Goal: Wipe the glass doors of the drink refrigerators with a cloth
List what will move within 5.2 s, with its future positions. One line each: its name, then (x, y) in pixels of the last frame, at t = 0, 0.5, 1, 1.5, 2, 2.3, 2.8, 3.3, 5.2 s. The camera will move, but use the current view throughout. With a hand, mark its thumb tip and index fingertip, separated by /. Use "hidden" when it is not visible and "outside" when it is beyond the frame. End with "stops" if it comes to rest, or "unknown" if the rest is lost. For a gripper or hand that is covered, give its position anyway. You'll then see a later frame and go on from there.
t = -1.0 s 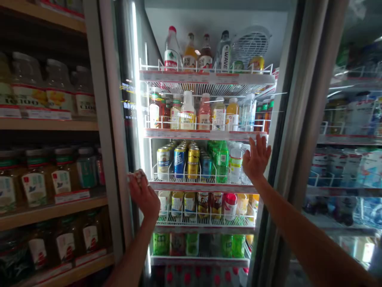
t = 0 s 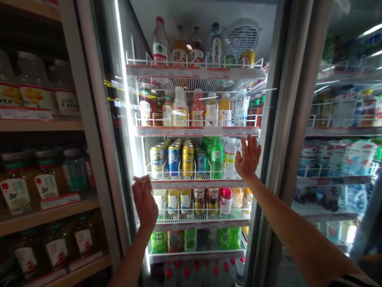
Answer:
small patterned cloth: (144, 181) (157, 168) (155, 142) (137, 138) (131, 137) (177, 141) (164, 140) (137, 143) (197, 130)
left hand: (152, 194)/(151, 180) (165, 184)/(168, 171) (171, 159)/(171, 145) (158, 152)/(155, 137) (153, 150)/(149, 135) (173, 155)/(178, 142) (167, 156)/(171, 142) (153, 158)/(151, 144) (186, 150)/(178, 133)
right hand: (237, 152)/(241, 138) (237, 152)/(239, 139) (238, 152)/(240, 138) (237, 153)/(240, 139) (237, 153)/(240, 139) (237, 153)/(241, 140) (237, 154)/(241, 139) (237, 154)/(241, 140) (187, 149)/(181, 132)

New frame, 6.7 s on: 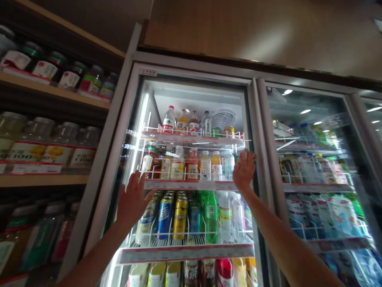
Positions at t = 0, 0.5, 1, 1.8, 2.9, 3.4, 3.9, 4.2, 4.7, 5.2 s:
small patterned cloth: (251, 157) (233, 141) (221, 135) (120, 157) (187, 228) (248, 243) (233, 262) outside outside outside
left hand: (152, 189)/(143, 174) (152, 189)/(143, 174) (150, 191)/(144, 175) (115, 200)/(110, 184) (152, 242)/(156, 218) outside/(194, 259) outside outside outside outside
right hand: (237, 162)/(239, 150) (223, 151)/(223, 138) (212, 147)/(211, 135) (128, 169)/(114, 163) (196, 245)/(180, 240) (254, 264)/(239, 250) (246, 276)/(230, 269) outside outside outside

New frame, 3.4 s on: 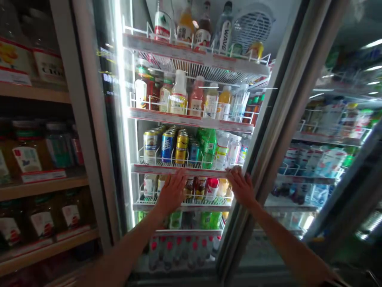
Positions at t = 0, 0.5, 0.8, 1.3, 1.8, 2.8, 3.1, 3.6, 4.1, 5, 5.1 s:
small patterned cloth: (235, 171) (219, 180) (213, 193) (203, 196) (184, 199) (121, 201) (124, 171) (127, 176) (166, 167) (238, 160) (236, 175)
left hand: (184, 189)/(188, 175) (190, 210)/(190, 193) (185, 216)/(185, 198) (177, 229)/(177, 207) (136, 241)/(136, 216) (87, 235)/(91, 212) (107, 221)/(110, 200) (109, 205)/(109, 184) (120, 203)/(118, 181) (199, 181)/(202, 164) (199, 181)/(203, 165)
right hand: (235, 183)/(226, 174) (227, 187)/(216, 183) (219, 199)/(209, 198) (211, 202)/(201, 200) (192, 203)/(178, 202) (133, 208)/(116, 205) (130, 188)/(116, 180) (136, 190)/(121, 185) (173, 181)/(160, 173) (235, 175)/(230, 162) (239, 185)/(232, 173)

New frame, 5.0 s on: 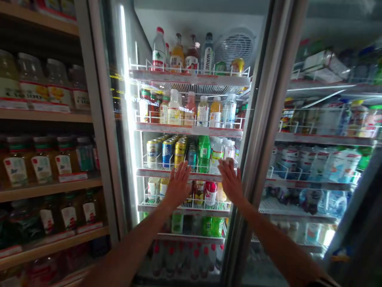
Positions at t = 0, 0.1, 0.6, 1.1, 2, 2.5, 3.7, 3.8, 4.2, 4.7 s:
small patterned cloth: (226, 163) (225, 177) (212, 158) (227, 147) (176, 141) (140, 141) (249, 118) (243, 111) (247, 99) (234, 83)
left hand: (189, 182)/(190, 167) (188, 182)/(191, 167) (170, 172)/(169, 157) (157, 162)/(152, 147) (140, 157)/(133, 142) (121, 157)/(112, 142) (144, 130)/(137, 117) (144, 128)/(137, 114) (144, 127)/(137, 114) (143, 119)/(135, 106)
right hand: (225, 177)/(218, 165) (229, 187)/(221, 175) (212, 172)/(207, 159) (218, 158)/(218, 144) (178, 156)/(170, 142) (148, 156)/(135, 145) (233, 124)/(242, 109) (229, 122)/(236, 106) (229, 110)/(237, 93) (220, 99)/(225, 80)

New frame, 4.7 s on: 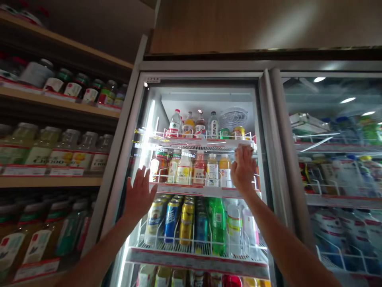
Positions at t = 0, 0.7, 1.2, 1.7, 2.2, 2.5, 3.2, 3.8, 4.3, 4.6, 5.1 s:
small patterned cloth: (246, 149) (156, 165) (122, 192) (176, 145) (199, 140) (249, 133) (170, 129) (152, 135) (171, 139) (208, 140) (248, 160)
left hand: (156, 184)/(150, 170) (132, 185)/(130, 169) (115, 187)/(113, 171) (147, 172)/(147, 159) (150, 165)/(147, 152) (150, 165)/(147, 152) (150, 166)/(147, 154) (145, 166)/(138, 155) (147, 167)/(143, 155) (147, 167)/(143, 158) (145, 177)/(142, 162)
right hand: (234, 162)/(237, 146) (162, 180)/(150, 169) (131, 201)/(115, 198) (181, 162)/(171, 148) (205, 152)/(198, 139) (239, 141)/(242, 127) (171, 145)/(164, 133) (160, 148)/(152, 137) (174, 153)/(168, 141) (208, 153)/(204, 137) (240, 171)/(241, 153)

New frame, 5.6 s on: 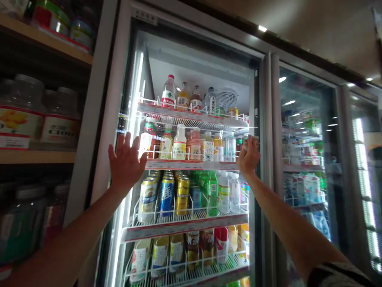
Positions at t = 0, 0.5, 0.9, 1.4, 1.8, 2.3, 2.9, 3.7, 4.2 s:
small patterned cloth: (253, 143) (217, 133) (175, 137) (139, 123) (162, 126) (126, 123) (154, 121) (251, 151) (248, 161)
left hand: (146, 153)/(138, 136) (142, 156)/(137, 139) (176, 149)/(176, 134) (152, 137)/(147, 125) (168, 142)/(167, 128) (151, 139)/(141, 125) (165, 137)/(160, 123) (250, 158)/(255, 150) (245, 172)/(250, 165)
right hand: (241, 149)/(245, 135) (209, 146)/(209, 129) (167, 160)/(169, 138) (233, 156)/(242, 146) (232, 157)/(240, 146) (232, 158)/(239, 147) (232, 159)/(238, 148) (253, 171)/(261, 159) (256, 162)/(256, 148)

